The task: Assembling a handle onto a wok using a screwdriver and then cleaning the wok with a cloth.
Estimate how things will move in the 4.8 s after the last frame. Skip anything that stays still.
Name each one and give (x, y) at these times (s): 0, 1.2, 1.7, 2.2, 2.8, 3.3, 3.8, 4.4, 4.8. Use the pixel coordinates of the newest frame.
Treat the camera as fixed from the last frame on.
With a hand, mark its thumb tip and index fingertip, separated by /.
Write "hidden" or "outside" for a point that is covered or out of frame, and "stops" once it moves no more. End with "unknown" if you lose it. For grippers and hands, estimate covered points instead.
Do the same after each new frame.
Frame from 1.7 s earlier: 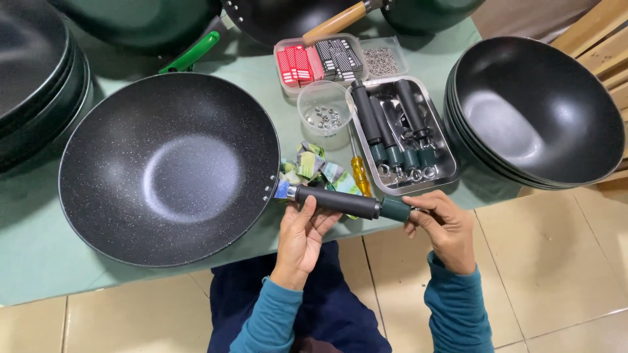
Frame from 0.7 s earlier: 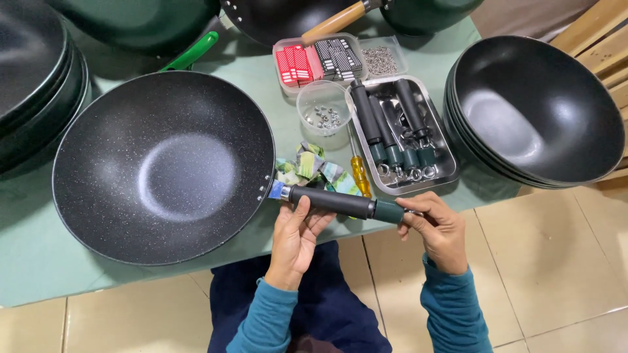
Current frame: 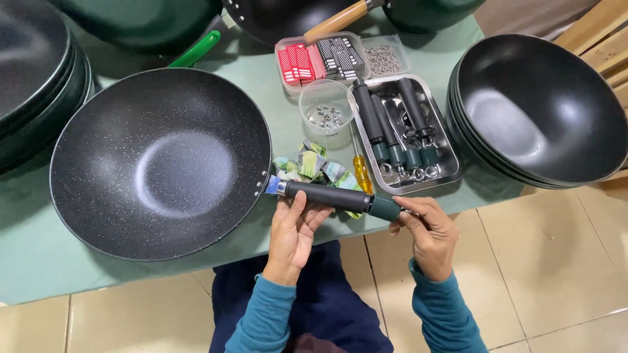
right hand: (403, 211)/(399, 198) (397, 210)/(391, 194) (397, 216)/(392, 202) (395, 218)/(390, 203) (394, 217)/(391, 194) (395, 225)/(384, 190) (400, 206)/(375, 197) (390, 235)/(383, 201) (406, 215)/(390, 193)

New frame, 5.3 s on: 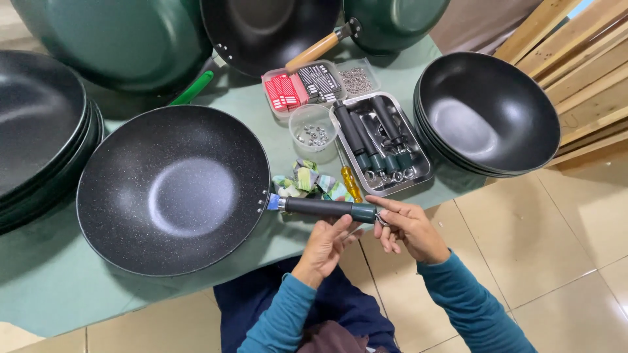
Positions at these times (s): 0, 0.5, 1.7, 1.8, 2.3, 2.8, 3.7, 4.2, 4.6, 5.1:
right hand: (386, 213)/(371, 197) (384, 218)/(373, 198) (387, 223)/(386, 203) (384, 224)/(380, 217) (388, 221)/(385, 216) (384, 218)/(382, 214) (381, 231)/(379, 213) (384, 212)/(385, 229) (379, 234)/(380, 221) (382, 232)/(380, 224)

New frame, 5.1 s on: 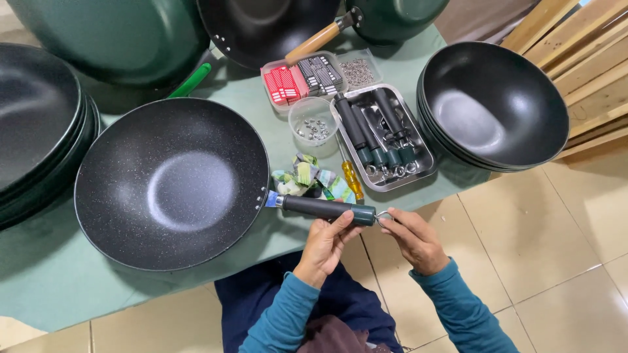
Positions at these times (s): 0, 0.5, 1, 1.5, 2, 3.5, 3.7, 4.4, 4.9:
left hand: (350, 213)/(344, 201) (352, 212)/(346, 202) (351, 212)/(345, 203) (299, 201)/(300, 195) (300, 201)/(299, 193) (324, 204)/(335, 203) stops
right hand: (383, 227)/(381, 218) (386, 220)/(383, 215) (384, 221)/(382, 214) (382, 224)/(381, 217) (382, 216)/(381, 215) (382, 214)/(384, 206) (381, 219)/(380, 210) (387, 210)/(387, 207) (380, 224)/(375, 209)

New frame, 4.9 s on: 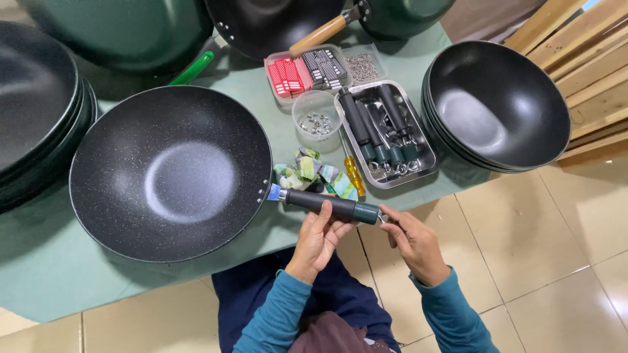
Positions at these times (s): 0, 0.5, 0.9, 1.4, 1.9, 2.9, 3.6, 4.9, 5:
right hand: (383, 223)/(378, 207) (384, 211)/(384, 213) (387, 217)/(380, 214) (391, 210)/(388, 227) (387, 202)/(386, 225) (389, 205)/(383, 216) (383, 211)/(384, 194) (386, 211)/(379, 219) (386, 209)/(381, 222)

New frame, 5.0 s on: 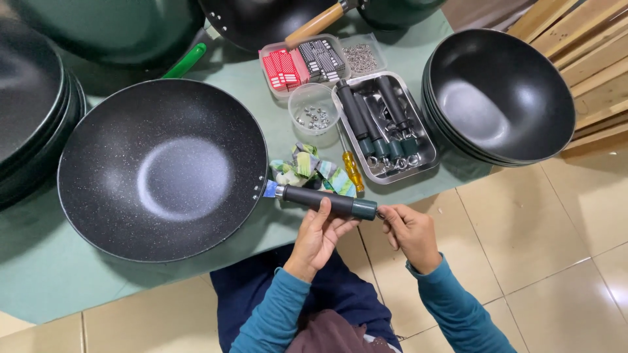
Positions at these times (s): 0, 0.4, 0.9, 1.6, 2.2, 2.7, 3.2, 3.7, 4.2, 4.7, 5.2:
right hand: (385, 207)/(380, 220) (384, 202)/(377, 216) (388, 204)/(387, 202) (381, 220)/(377, 207) (387, 197)/(377, 195) (383, 209)/(379, 203) (378, 221)/(381, 201) (386, 198)/(384, 221) (382, 217)/(382, 211) (375, 219)/(376, 202) (378, 219)/(377, 200)

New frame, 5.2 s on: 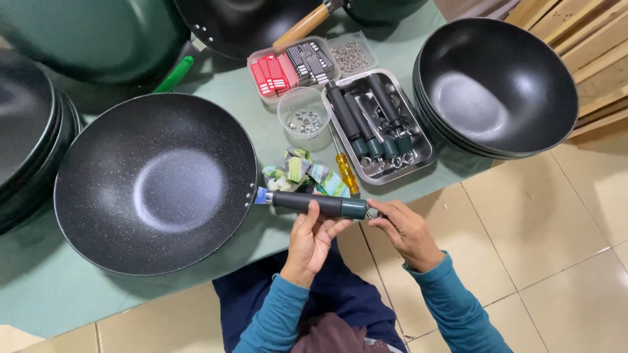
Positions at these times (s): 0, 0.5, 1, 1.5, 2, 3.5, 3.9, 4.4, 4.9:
left hand: (311, 201)/(323, 202) (310, 201)/(323, 200) (308, 201)/(321, 199) (306, 199)/(320, 198) (310, 201)/(323, 203) (311, 199)/(322, 200) (311, 198)/(325, 201) (306, 204)/(330, 207) (301, 188)/(311, 178)
right hand: (370, 220)/(368, 200) (369, 216)/(366, 206) (369, 201)/(378, 225) (370, 198)/(365, 203) (362, 215)/(360, 195) (367, 204)/(367, 219) (370, 204)/(369, 215) (372, 209)/(371, 208) (350, 173)/(351, 174)

